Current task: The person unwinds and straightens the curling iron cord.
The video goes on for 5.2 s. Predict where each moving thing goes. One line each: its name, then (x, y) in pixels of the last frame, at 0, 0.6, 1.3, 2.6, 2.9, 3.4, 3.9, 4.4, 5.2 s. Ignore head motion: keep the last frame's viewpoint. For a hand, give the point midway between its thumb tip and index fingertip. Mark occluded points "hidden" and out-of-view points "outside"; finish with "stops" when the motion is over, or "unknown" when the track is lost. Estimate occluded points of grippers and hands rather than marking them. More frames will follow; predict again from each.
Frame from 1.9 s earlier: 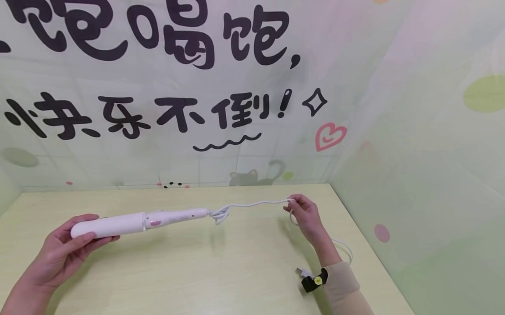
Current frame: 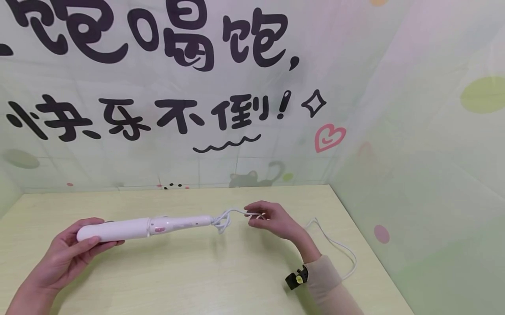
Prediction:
white curling iron with cord: (148, 227) (147, 227) (142, 226) (127, 228) (125, 227) (127, 226) (128, 226) (127, 227) (124, 229)
left hand: (94, 230) (93, 230) (87, 230) (71, 235) unknown
right hand: (241, 216) (250, 216) (264, 214) (289, 206) (285, 208) (275, 214) (264, 221) (249, 224) (244, 226)

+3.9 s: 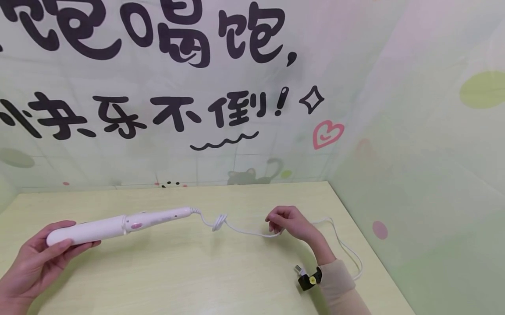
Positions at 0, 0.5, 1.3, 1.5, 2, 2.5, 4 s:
white curling iron with cord: (125, 225) (123, 226) (121, 228) (112, 229) (101, 231) (93, 228) (113, 231)
right hand: (262, 219) (248, 222) (242, 224) (256, 211) (270, 201) (258, 218) (232, 241)

